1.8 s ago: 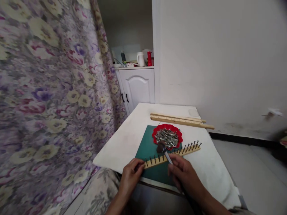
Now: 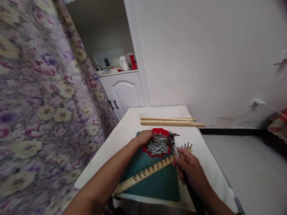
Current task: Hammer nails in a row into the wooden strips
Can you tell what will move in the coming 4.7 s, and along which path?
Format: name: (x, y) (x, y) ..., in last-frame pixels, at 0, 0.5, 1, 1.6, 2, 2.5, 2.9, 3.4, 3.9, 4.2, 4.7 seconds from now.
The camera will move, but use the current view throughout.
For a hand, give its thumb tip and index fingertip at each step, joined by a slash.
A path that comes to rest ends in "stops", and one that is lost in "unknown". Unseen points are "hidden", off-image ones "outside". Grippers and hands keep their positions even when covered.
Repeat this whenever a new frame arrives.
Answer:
claw hammer with black handle: (176, 152) (173, 155) (170, 161) (166, 165) (144, 184) (128, 195) (128, 195) (135, 191) (158, 164) (180, 146) (181, 144)
metal nail: hidden (135, 146) (127, 185) (130, 183) (130, 182) (129, 184) (129, 184) (130, 180) hidden hidden hidden
left hand: (151, 140)/(152, 141) (134, 149)/(137, 149) (122, 188)/(127, 189) (125, 185)/(130, 184) (129, 183)/(131, 186) (127, 186)/(127, 191) (127, 186)/(126, 192) (129, 179)/(129, 185) (123, 177)/(127, 174) (143, 150)/(147, 149) (160, 141)/(162, 143)
right hand: (174, 155)/(173, 151) (170, 158)/(169, 153) (167, 165)/(167, 159) (164, 168)/(163, 160) (143, 190)/(142, 181) (126, 205)/(125, 196) (125, 203)/(126, 194) (133, 201)/(131, 190) (156, 169)/(155, 161) (178, 149)/(178, 144) (179, 147)/(179, 143)

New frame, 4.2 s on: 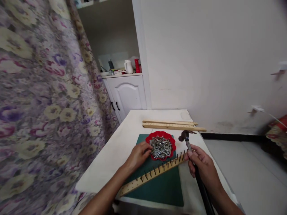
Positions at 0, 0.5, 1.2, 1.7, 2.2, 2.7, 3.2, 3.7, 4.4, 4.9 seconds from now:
claw hammer with black handle: (189, 148) (190, 146) (187, 149) (188, 150) (183, 160) (180, 162) (178, 165) (157, 188) (146, 197) (152, 191)
metal nail: hidden hidden hidden (160, 138) (128, 172) (136, 187) (139, 186) (140, 184) (141, 188) (140, 185)
left hand: (150, 151)/(153, 151) (165, 143)/(167, 145) (165, 142)/(165, 144) (160, 140)/(161, 141) (125, 173)/(125, 172) (133, 191)/(136, 191) (138, 187)/(139, 186) (139, 186)/(141, 189) (138, 190)/(139, 193) (139, 188)/(141, 189)
right hand: (188, 150)/(186, 146) (189, 149)/(187, 145) (186, 151)/(184, 147) (187, 152)/(184, 148) (180, 161)/(179, 157) (178, 164)/(176, 158) (176, 168)/(174, 161) (158, 196)/(154, 186) (147, 207)/(143, 197) (152, 199)/(149, 187)

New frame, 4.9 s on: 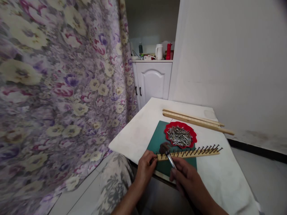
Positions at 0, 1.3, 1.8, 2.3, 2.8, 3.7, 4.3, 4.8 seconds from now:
claw hammer with black handle: (172, 162) (225, 143) (225, 142) (225, 142) (224, 141) (220, 140) (212, 142) (210, 143)
right hand: (172, 168)/(169, 160) (226, 144)/(220, 141) (225, 143)/(219, 141) (225, 142)/(218, 141) (224, 141)/(218, 139) (220, 141)/(214, 140) (212, 142)/(208, 141) (207, 143)/(204, 140)

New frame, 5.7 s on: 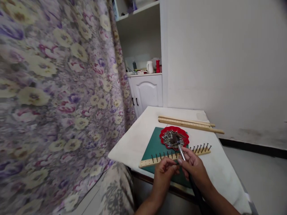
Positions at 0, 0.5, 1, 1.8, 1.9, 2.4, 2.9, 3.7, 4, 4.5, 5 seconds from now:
claw hammer with black handle: (182, 154) (177, 158) (172, 157) (152, 164) (152, 164) (150, 165) (158, 163) (197, 141) (198, 139) (197, 140) (195, 141)
metal nail: (177, 163) (147, 164) (147, 161) (148, 161) (147, 161) (147, 162) (147, 160) hidden hidden hidden hidden
left hand: (177, 166)/(176, 167) (149, 166)/(149, 167) (147, 161)/(148, 162) (147, 161)/(149, 162) (147, 161)/(148, 163) (146, 162)/(148, 163) (146, 161)/(148, 162) (174, 132)/(176, 133) (179, 134)/(178, 134) (180, 135)/(179, 135) (177, 133)/(177, 132)
right hand: (178, 158)/(178, 149) (175, 163)/(174, 154) (170, 162)/(171, 154) (151, 167)/(149, 162) (150, 167)/(148, 162) (150, 169)/(148, 164) (157, 167)/(156, 161) (197, 143)/(196, 141) (198, 141)/(196, 139) (197, 141)/(195, 140) (194, 141)/(193, 140)

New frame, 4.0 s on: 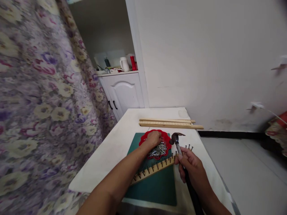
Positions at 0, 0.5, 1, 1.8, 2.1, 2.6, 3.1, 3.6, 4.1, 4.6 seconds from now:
claw hammer with black handle: (179, 150) (178, 150) (176, 152) (162, 173) (151, 193) (151, 189) (146, 193) (127, 202) (124, 202) (137, 191)
metal nail: hidden hidden (159, 138) (155, 183) outside (120, 191) (123, 187) stops
left hand: (161, 140)/(161, 140) (163, 141)/(162, 141) (158, 140)/(158, 139) (156, 190)/(153, 191) (145, 214)/outside (120, 192)/(121, 193) (123, 190)/(124, 192) (122, 191)/(124, 193) (121, 193)/(123, 195) (120, 194)/(123, 193)
right hand: (178, 153)/(177, 149) (177, 153)/(176, 150) (174, 154)/(173, 151) (157, 183)/(158, 166) (148, 206)/(148, 183) (147, 199)/(148, 181) (142, 203)/(143, 186) (126, 212)/(125, 200) (123, 212)/(122, 202) (135, 200)/(136, 187)

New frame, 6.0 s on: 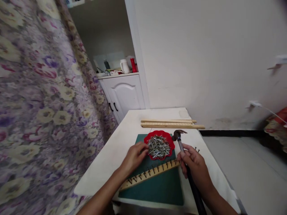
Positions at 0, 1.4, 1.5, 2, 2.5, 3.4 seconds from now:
claw hammer with black handle: (182, 148) (166, 167) (159, 177) (148, 208) (130, 207) (119, 200)
metal nail: hidden (121, 178) (123, 182) (125, 184) stops
left hand: (147, 150)/(149, 151) (121, 177)/(121, 177) (121, 181)/(122, 182) (124, 183)/(126, 184) (124, 185)/(127, 186) (124, 185)/(126, 187)
right hand: (180, 151)/(178, 145) (164, 173)/(164, 162) (157, 184)/(159, 170) outside/(149, 197) outside/(130, 202) (113, 211)/(119, 197)

